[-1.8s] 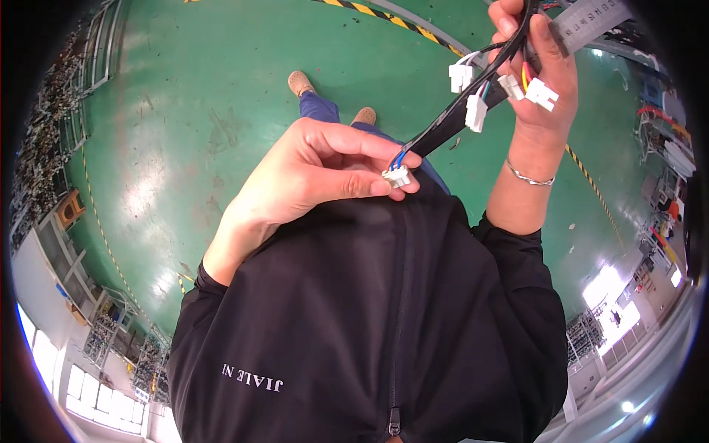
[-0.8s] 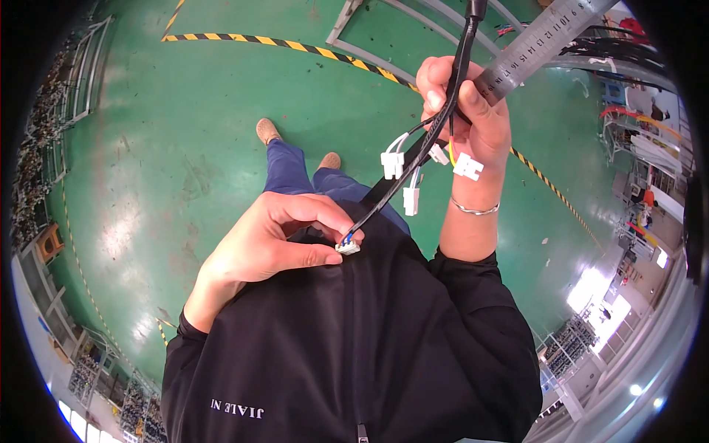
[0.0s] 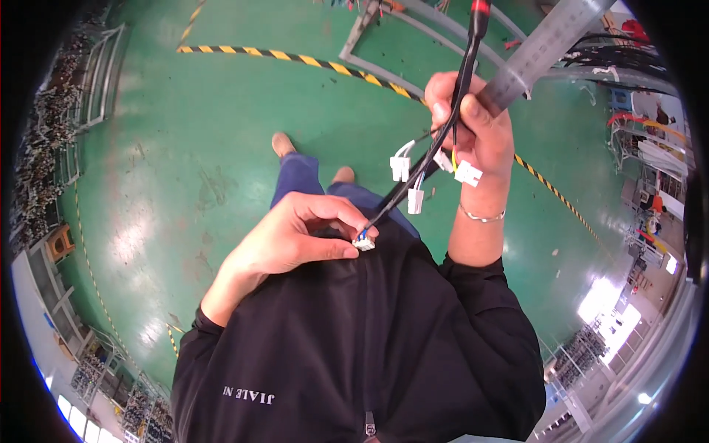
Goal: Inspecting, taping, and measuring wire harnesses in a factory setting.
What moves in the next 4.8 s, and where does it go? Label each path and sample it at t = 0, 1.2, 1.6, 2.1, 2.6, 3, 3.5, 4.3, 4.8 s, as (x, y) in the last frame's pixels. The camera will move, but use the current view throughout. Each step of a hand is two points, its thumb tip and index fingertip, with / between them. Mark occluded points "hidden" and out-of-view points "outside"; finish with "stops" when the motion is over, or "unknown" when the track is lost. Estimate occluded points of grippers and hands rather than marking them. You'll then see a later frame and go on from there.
black wire harness with colored leads and white connectors: (449, 124) outside (212, 52) (173, 168) (152, 176) (126, 171) (122, 183) (109, 211) (90, 272)
steel ruler: (479, 109) (441, 101) (417, 99) (258, 208) (248, 255) (208, 246) (209, 256) (208, 290) (221, 319)
left hand: (352, 253)/(367, 234) outside (215, 66)/(223, 65) (168, 160)/(197, 143) (138, 179)/(170, 159) (117, 189)/(134, 169) (109, 202)/(129, 192) (115, 196)/(122, 205) (82, 157)/(98, 152)
right hand: (471, 99)/(432, 99) (421, 85)/(417, 93) (400, 84)/(411, 77) (238, 206)/(233, 186) (230, 269)/(232, 267) (207, 275)/(206, 274) (207, 287)/(212, 294) (213, 326)/(206, 320) (235, 367)/(221, 348)

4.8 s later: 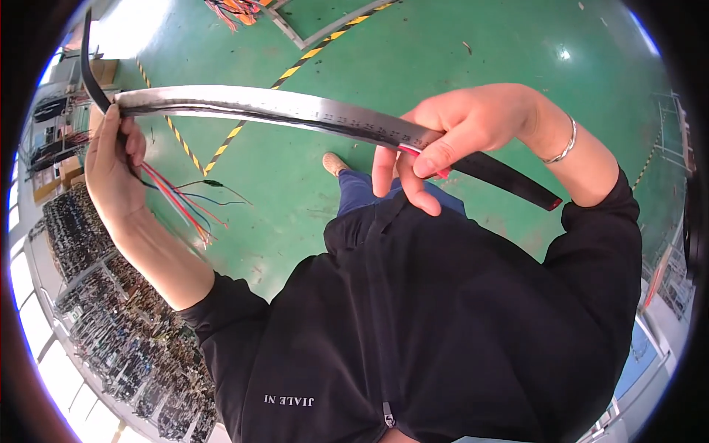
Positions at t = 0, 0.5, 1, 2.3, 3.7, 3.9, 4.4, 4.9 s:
black wire harness with colored leads and white connectors: (115, 111) (115, 109) (189, 99) (166, 79) (174, 92) (176, 90) (174, 82) (149, 92)
steel ruler: (343, 120) (352, 121) (412, 86) (302, 105) (308, 121) (311, 124) (336, 125) (355, 131)
left hand: (112, 111)/(125, 105) (105, 115)/(120, 110) (182, 103)/(196, 89) (167, 87)/(167, 66) (178, 99)/(181, 83) (180, 97)/(186, 82) (180, 83)/(190, 81) (151, 88)/(162, 85)
right hand: (427, 178)/(391, 189) (456, 192)/(400, 192) (420, 104)/(401, 96) (343, 178)/(328, 151) (327, 140)/(347, 162) (335, 144)/(357, 165) (346, 161)/(365, 176) (390, 179)/(394, 197)

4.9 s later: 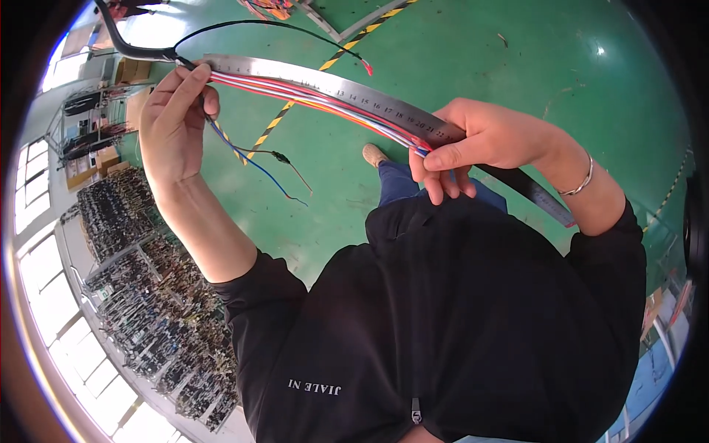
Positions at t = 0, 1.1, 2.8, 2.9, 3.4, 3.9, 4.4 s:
black wire harness with colored leads and white connectors: (197, 70) (201, 58) (203, 50) (202, 53) (202, 28) (206, 53) (200, 50)
steel ruler: (393, 111) (402, 101) (400, 93) (399, 95) (403, 77) (400, 97) (393, 91)
left hand: (197, 69)/(208, 67) (197, 60)/(210, 59) (197, 58)/(208, 57) (194, 59)/(204, 58) (192, 40)/(204, 39) (193, 56)/(207, 57) (191, 57)/(205, 54)
right hand: (426, 158)/(430, 177) (458, 163)/(427, 166) (463, 144)/(419, 155) (450, 149)/(419, 157) (452, 118)/(447, 146) (467, 154)/(441, 168) (467, 150)/(434, 161)

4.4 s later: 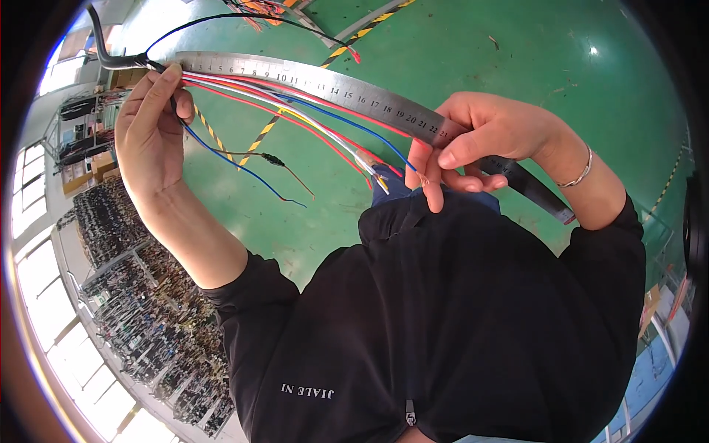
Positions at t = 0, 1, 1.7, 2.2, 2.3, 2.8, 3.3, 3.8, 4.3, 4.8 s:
black wire harness with colored leads and white connectors: (168, 72) (171, 81) (206, 64) (217, 62) (211, 52) (213, 28) (231, 12) (224, 8) (276, 4) outside
steel ruler: (377, 104) (480, 18) (418, 12) outside outside outside outside outside (547, 53) (516, 92)
left hand: (166, 75)/(180, 71) (173, 76)/(192, 64) (195, 66)/(215, 53) (239, 42)/(254, 42) (227, 31)/(247, 26) (214, 11)/(228, 6) (230, 0)/outside outside (277, 12)/outside (387, 16)/(404, 9)
right hand: (459, 165)/(423, 178) (438, 78)/(439, 91) (396, 63)/(396, 86) (240, 15)/(278, 59) (221, 19)/(249, 62) (279, 36)/(291, 72) (315, 43)/(321, 75) (345, 23)/(346, 64) (482, 53)/(463, 76) (493, 123)/(475, 136)

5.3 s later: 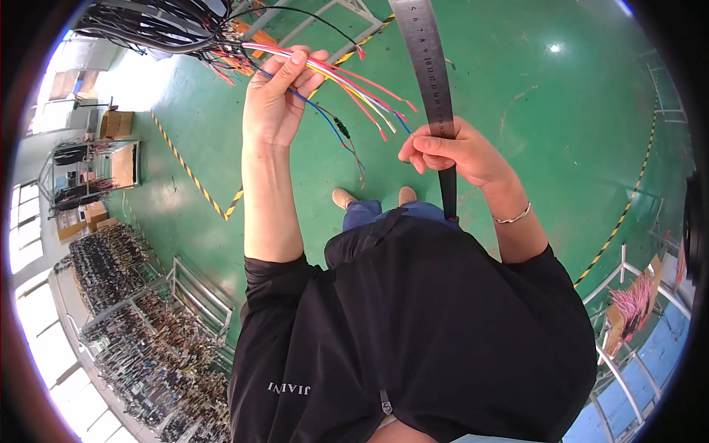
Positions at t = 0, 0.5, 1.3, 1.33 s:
black wire harness with colored leads and white connectors: (253, 47) (240, 56) (229, 80) (231, 80)
steel ruler: (439, 109) (454, 73) (363, 83) (368, 89)
left hand: (295, 54)/(304, 51) (294, 73)/(294, 55) (224, 78)/(240, 72) (224, 79)/(239, 74)
right hand: (418, 142)/(405, 155) (430, 95)/(407, 100) (353, 129)/(347, 142) (354, 130)/(347, 143)

